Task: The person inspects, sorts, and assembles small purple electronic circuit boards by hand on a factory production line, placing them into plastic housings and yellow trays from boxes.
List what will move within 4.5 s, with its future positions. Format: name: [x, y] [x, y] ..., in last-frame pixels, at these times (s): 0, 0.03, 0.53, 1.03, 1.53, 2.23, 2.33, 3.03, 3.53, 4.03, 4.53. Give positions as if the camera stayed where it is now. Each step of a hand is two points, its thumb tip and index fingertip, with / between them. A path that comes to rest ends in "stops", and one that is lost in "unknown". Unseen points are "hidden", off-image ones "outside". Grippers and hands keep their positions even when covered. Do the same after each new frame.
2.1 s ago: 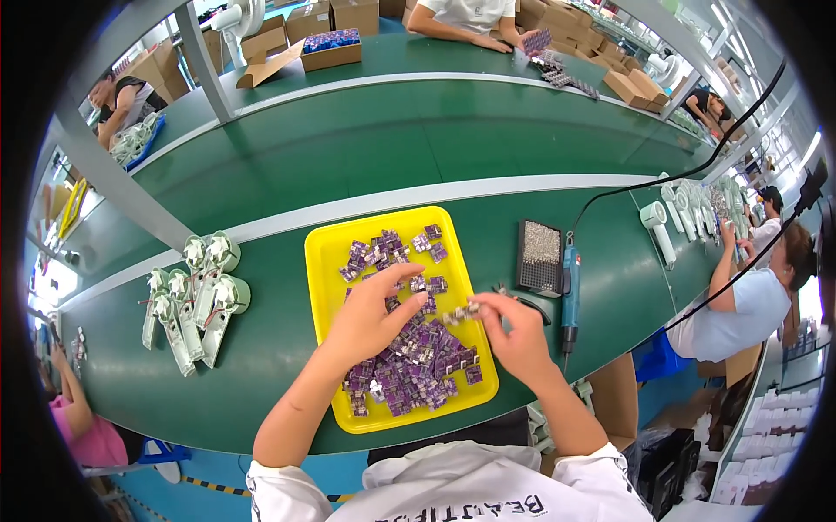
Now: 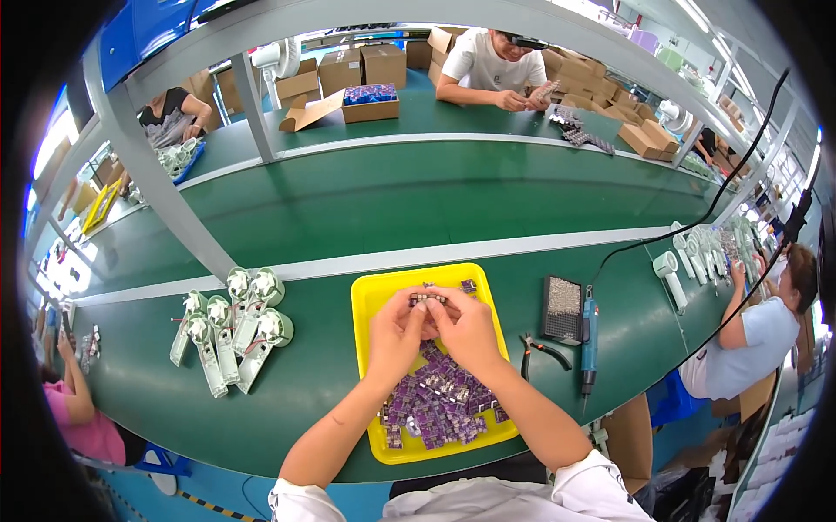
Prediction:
purple circuit board strip: [427, 299] [427, 295] [406, 291] [418, 318] [470, 325] hidden hidden hidden hidden hidden hidden
purple circuit board strip: hidden hidden hidden hidden hidden [451, 340] [453, 326] [416, 234] [418, 248] stops
left hand: [425, 302]/[432, 291] [425, 300]/[431, 289] [399, 294]/[405, 284] [407, 325]/[413, 309] [427, 334]/[428, 305] [434, 353]/[437, 333] [434, 335]/[439, 317] [400, 243]/[402, 230] [413, 258]/[416, 241] [406, 253]/[414, 242] [413, 265]/[410, 236]
right hand: [434, 301]/[430, 287] [435, 300]/[431, 286] [414, 292]/[415, 276] [425, 325]/[433, 306] [471, 338]/[476, 315] [469, 352]/[458, 347] [466, 337]/[455, 328] [425, 250]/[428, 223] [429, 264]/[421, 231] [441, 266]/[428, 240] [436, 261]/[429, 244]

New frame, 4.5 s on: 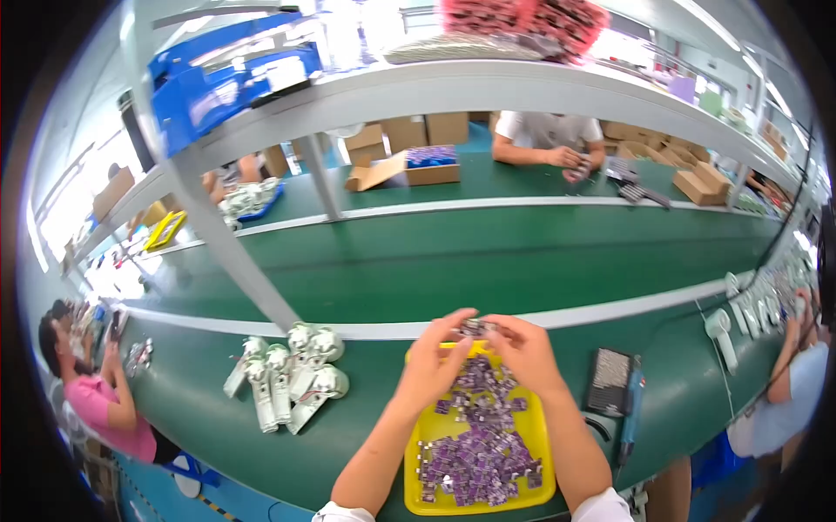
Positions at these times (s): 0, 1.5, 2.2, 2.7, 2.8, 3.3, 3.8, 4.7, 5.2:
purple circuit board strip: hidden hidden hidden [498, 411] [502, 415] [486, 409] [473, 404] [471, 408] hidden
left hand: [468, 340]/[467, 313] [479, 377]/[484, 344] [475, 460]/[492, 429] [478, 428]/[487, 406] [491, 422]/[496, 403] [476, 416]/[473, 401] [469, 410]/[460, 400] [470, 416]/[470, 397] [450, 406]/[458, 388]
right hand: [490, 337]/[486, 320] [511, 370]/[509, 346] [506, 441]/[498, 427] [512, 406]/[505, 403] [515, 406]/[508, 405] [498, 418]/[496, 399] [488, 412]/[484, 396] [479, 416]/[468, 402] [472, 444]/[462, 423]

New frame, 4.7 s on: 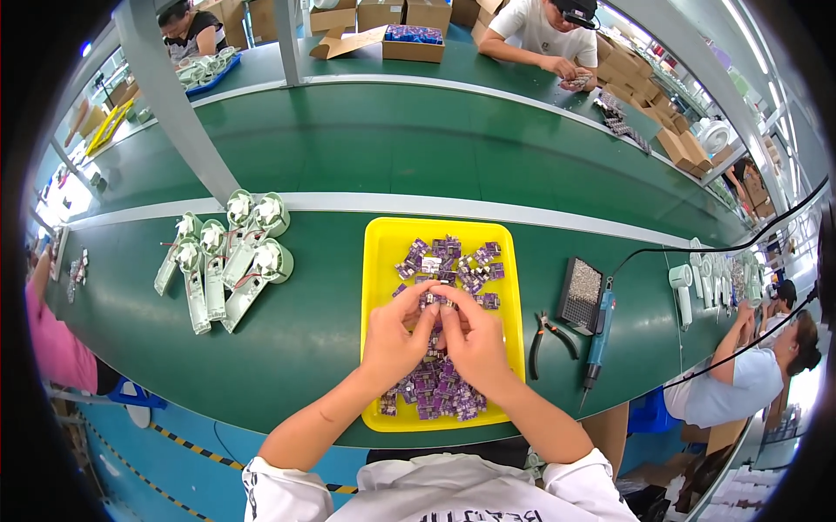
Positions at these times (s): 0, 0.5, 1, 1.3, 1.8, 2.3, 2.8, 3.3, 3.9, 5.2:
purple circuit board strip: hidden hidden [446, 317] [447, 310] [441, 301] [435, 299] hidden hidden hidden hidden
purple circuit board strip: hidden hidden hidden hidden hidden hidden hidden hidden [462, 310] [442, 309]
left hand: [433, 310]/[433, 286] [414, 294]/[424, 272] [432, 319]/[440, 288] [430, 322]/[446, 290] [428, 308]/[438, 284] [427, 305]/[433, 275] [415, 292]/[414, 253] [429, 308]/[434, 288] [445, 332]/[450, 304] [436, 316]/[445, 280]
right hand: [445, 310]/[432, 292] [434, 345]/[425, 318] [467, 317]/[469, 303] [477, 302]/[469, 305] [454, 317]/[450, 294] [441, 310]/[431, 288] [454, 296]/[447, 259] [465, 339]/[462, 315] [480, 322]/[485, 305] [447, 318]/[446, 297]

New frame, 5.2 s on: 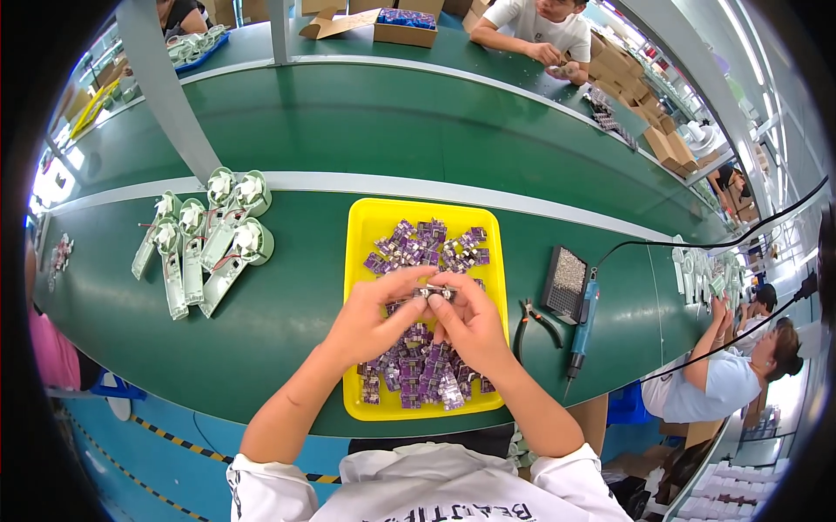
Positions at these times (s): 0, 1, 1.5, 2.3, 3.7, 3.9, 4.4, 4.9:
left hand: [420, 301]/[431, 265] [393, 278]/[404, 248] [431, 319]/[441, 280] [417, 295]/[427, 272] [425, 304]/[429, 282] [423, 303]/[424, 282] [412, 289]/[419, 250] [414, 300]/[418, 282]
right hand: [431, 304]/[431, 282] [418, 330]/[415, 299] [461, 287]/[462, 281] [450, 303]/[447, 277] [436, 305]/[432, 286] [433, 304]/[435, 284] [458, 307]/[453, 273] [430, 329]/[425, 310]

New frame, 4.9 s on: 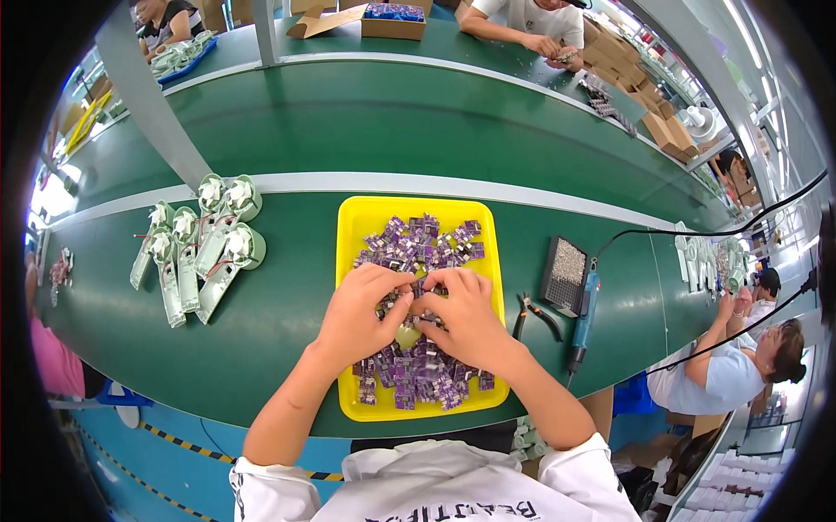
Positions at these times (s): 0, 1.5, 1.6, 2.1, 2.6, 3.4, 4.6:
purple circuit board strip: hidden [416, 287] [438, 289] [418, 277] hidden hidden hidden
purple circuit board strip: hidden hidden hidden hidden hidden [456, 307] [441, 275]
left hand: [408, 299]/[411, 280] [417, 297]/[420, 263] [431, 301]/[437, 267] [416, 286]/[417, 258] [392, 282]/[398, 245] [446, 339]/[460, 305] [407, 275]/[406, 240]
right hand: [426, 327]/[420, 308] [431, 298]/[424, 275] [443, 297]/[437, 277] [425, 281]/[419, 264] [443, 290]/[423, 269] [466, 295]/[467, 285] [444, 283]/[438, 262]

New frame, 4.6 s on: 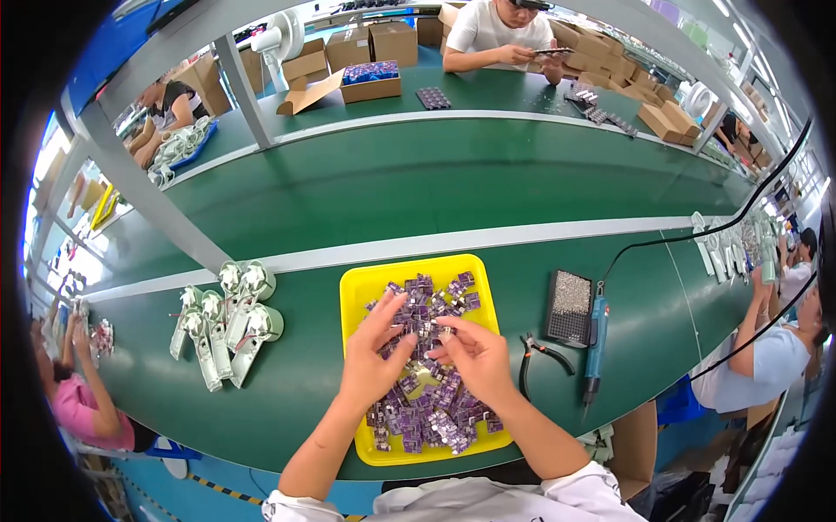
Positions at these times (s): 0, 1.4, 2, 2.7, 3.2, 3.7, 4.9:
purple circuit board strip: hidden [442, 370] [427, 351] [432, 336] [430, 343] [421, 329] [423, 317]
left hand: [408, 335]/[403, 304] [438, 380]/[443, 349] [427, 362]/[428, 340] [411, 346]/[413, 324] [416, 350]/[421, 335] [407, 342]/[405, 325] [406, 339]/[406, 319]
right hand: [443, 339]/[436, 319] [454, 382]/[448, 364] [434, 369]/[432, 355] [442, 343]/[433, 328] [441, 350]/[434, 337] [439, 336]/[440, 314] [439, 303]/[439, 285]

